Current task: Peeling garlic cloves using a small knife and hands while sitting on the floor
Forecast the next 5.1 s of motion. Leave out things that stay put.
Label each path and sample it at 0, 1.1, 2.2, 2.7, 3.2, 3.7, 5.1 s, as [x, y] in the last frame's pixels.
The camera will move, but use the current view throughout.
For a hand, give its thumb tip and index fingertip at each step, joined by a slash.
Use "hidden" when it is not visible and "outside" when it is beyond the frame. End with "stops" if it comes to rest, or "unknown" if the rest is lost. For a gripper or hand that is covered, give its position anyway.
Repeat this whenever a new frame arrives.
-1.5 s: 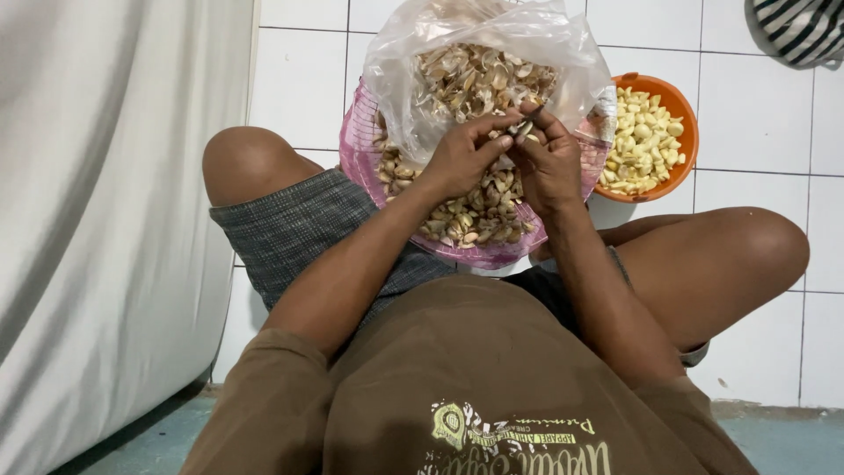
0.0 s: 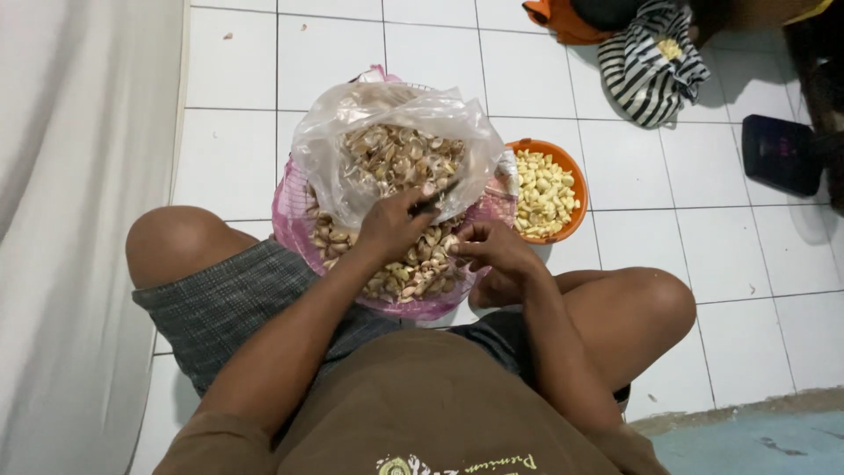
small black knife: [437, 197] [432, 195] [432, 224] [430, 222] [428, 221] [426, 220] [390, 170]
small cluster of garlic cloves: [451, 244] [439, 219] [442, 241] [437, 240] [413, 227] [447, 205] [435, 194]
left hand: [437, 225]/[436, 207] [444, 217]/[436, 208] [435, 253]/[424, 245] [423, 237]/[415, 231] [405, 211]/[399, 209] [427, 227]/[424, 187] [396, 168]/[400, 166]
right hand: [451, 250]/[458, 244] [445, 208]/[431, 206] [436, 246]/[440, 230] [451, 219]/[435, 224] [416, 239]/[419, 225] [445, 207]/[446, 195] [445, 192]/[439, 176]

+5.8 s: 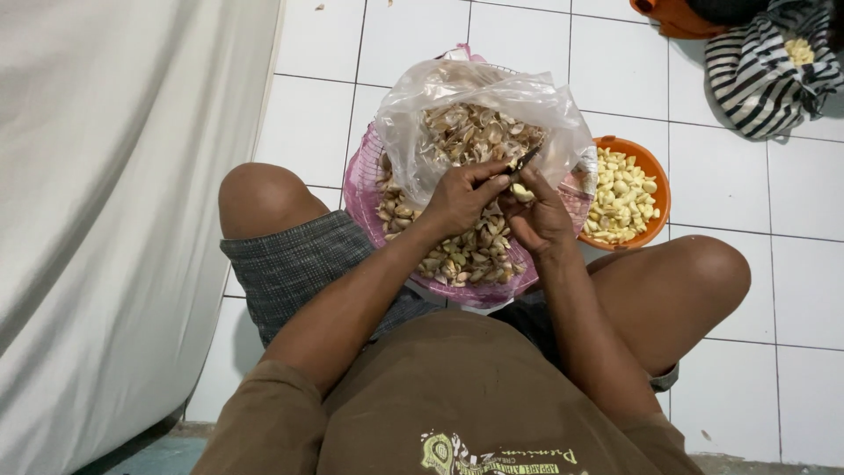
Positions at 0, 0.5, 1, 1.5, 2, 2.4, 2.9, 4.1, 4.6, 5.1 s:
small black knife: [522, 162] [511, 158] [508, 158] [511, 170] [518, 172] [513, 164] [487, 148] [486, 144] [518, 171] [502, 158]
left hand: [505, 175]/[512, 160] [499, 177]/[497, 157] [493, 171]/[497, 159] [498, 184]/[507, 158] [501, 185]/[503, 153] [501, 174]/[506, 155] [481, 164]/[477, 146] [486, 162]/[486, 133] [500, 189]/[510, 166] [494, 178]/[486, 141]

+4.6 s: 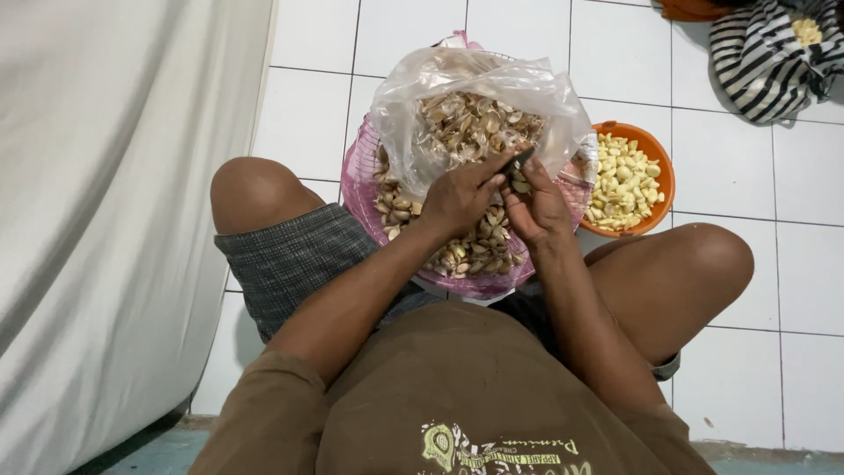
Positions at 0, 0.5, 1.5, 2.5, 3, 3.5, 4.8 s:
small black knife: [517, 161] [501, 149] [502, 151] hidden hidden hidden [503, 144]
small cluster of garlic cloves: [518, 177] [519, 165] [518, 168] [517, 154] [523, 158] [500, 169] [514, 174]
left hand: [499, 180]/[509, 157] [493, 169]/[485, 131] [497, 163]/[497, 137] [492, 161]/[501, 140] [503, 165]/[502, 137] [493, 168]/[483, 156] [496, 164]/[498, 134]
right hand: [523, 163]/[521, 147] [523, 162]/[522, 149] [521, 154]/[518, 151] [514, 161]/[525, 147] [512, 161]/[527, 144] [494, 172]/[506, 155] [514, 160]/[516, 152]

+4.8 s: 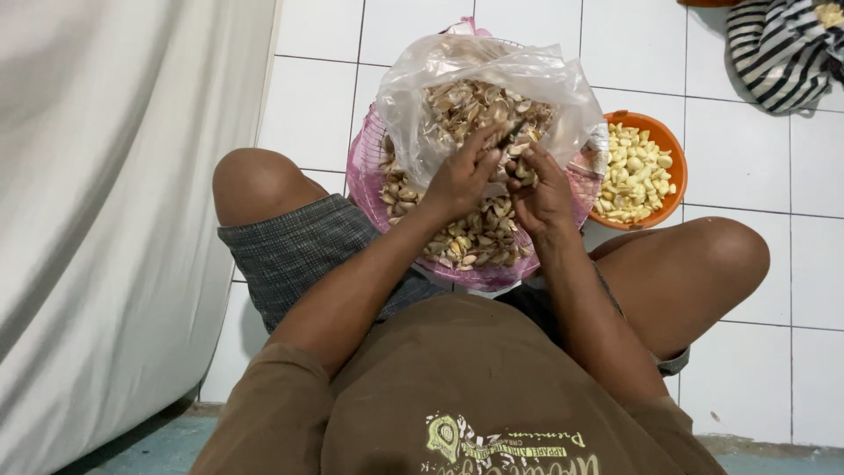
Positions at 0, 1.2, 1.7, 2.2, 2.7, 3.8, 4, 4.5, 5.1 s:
small black knife: [510, 135] [511, 146] [513, 138] [498, 131] [522, 149] [510, 139] [517, 161] [507, 148] [505, 144]
left hand: [503, 155]/[505, 124] [499, 156]/[506, 133] [496, 151]/[505, 133] [484, 156]/[492, 129] [510, 167]/[512, 133] [504, 164]/[499, 137] [510, 175]/[514, 141] [507, 163]/[507, 124] [493, 147]/[506, 133]

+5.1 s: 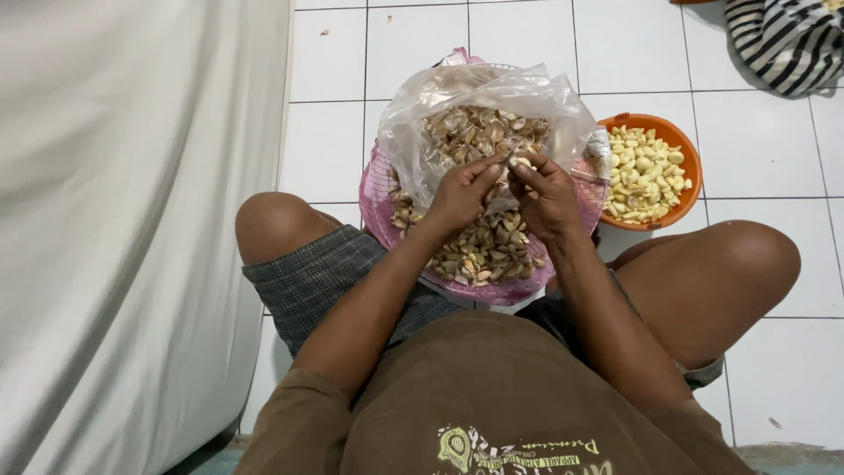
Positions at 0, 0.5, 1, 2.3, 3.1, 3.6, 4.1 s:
small black knife: [502, 162] [509, 163] [482, 148] [478, 138] [479, 135] [492, 169] [519, 177]
small cluster of garlic cloves: [520, 165] [521, 169] [522, 172] [547, 165] hidden hidden hidden
garlic clove: hidden hidden hidden hidden hidden [561, 198] [526, 168]
left hand: [491, 166]/[502, 151] [499, 175]/[505, 158] [476, 164]/[471, 139] [472, 157]/[465, 121] [477, 153]/[465, 120] [497, 196]/[495, 165] [510, 192]/[518, 157]
right hand: [516, 166]/[520, 157] [525, 162]/[519, 142] [531, 172]/[519, 147] [563, 151]/[551, 138] [531, 255]/[528, 244] [563, 189]/[570, 172] [531, 174]/[533, 154]

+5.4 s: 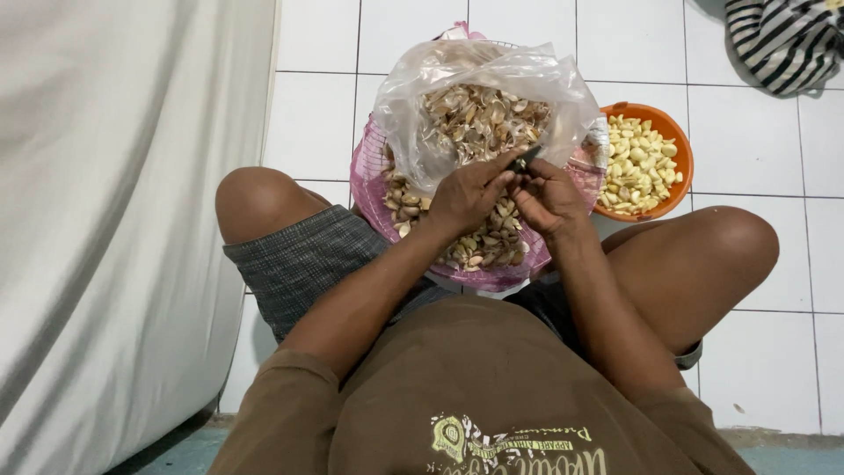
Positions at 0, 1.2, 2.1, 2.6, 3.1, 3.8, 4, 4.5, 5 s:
small black knife: [524, 158] [514, 141] [474, 105] [496, 128] [499, 133] [510, 151] [539, 170] [538, 158] [504, 136]
garlic clove: hidden hidden hidden hidden hidden [559, 174] [547, 177] [535, 171] [516, 175]
left hand: [508, 178]/[517, 153] [499, 156]/[504, 140] [470, 127]/[464, 99] [493, 140]/[483, 100] [498, 148]/[486, 107] [513, 164]/[513, 131] [524, 184]/[534, 154] [519, 177]/[531, 153] [495, 157]/[497, 130]
right hand: [523, 157]/[519, 160] [515, 157]/[519, 146] [524, 159]/[527, 148] [521, 221]/[516, 220] [499, 220]/[498, 206] [562, 175]/[563, 171] [548, 170]/[548, 167] [538, 154]/[534, 157] [526, 166]/[521, 167]

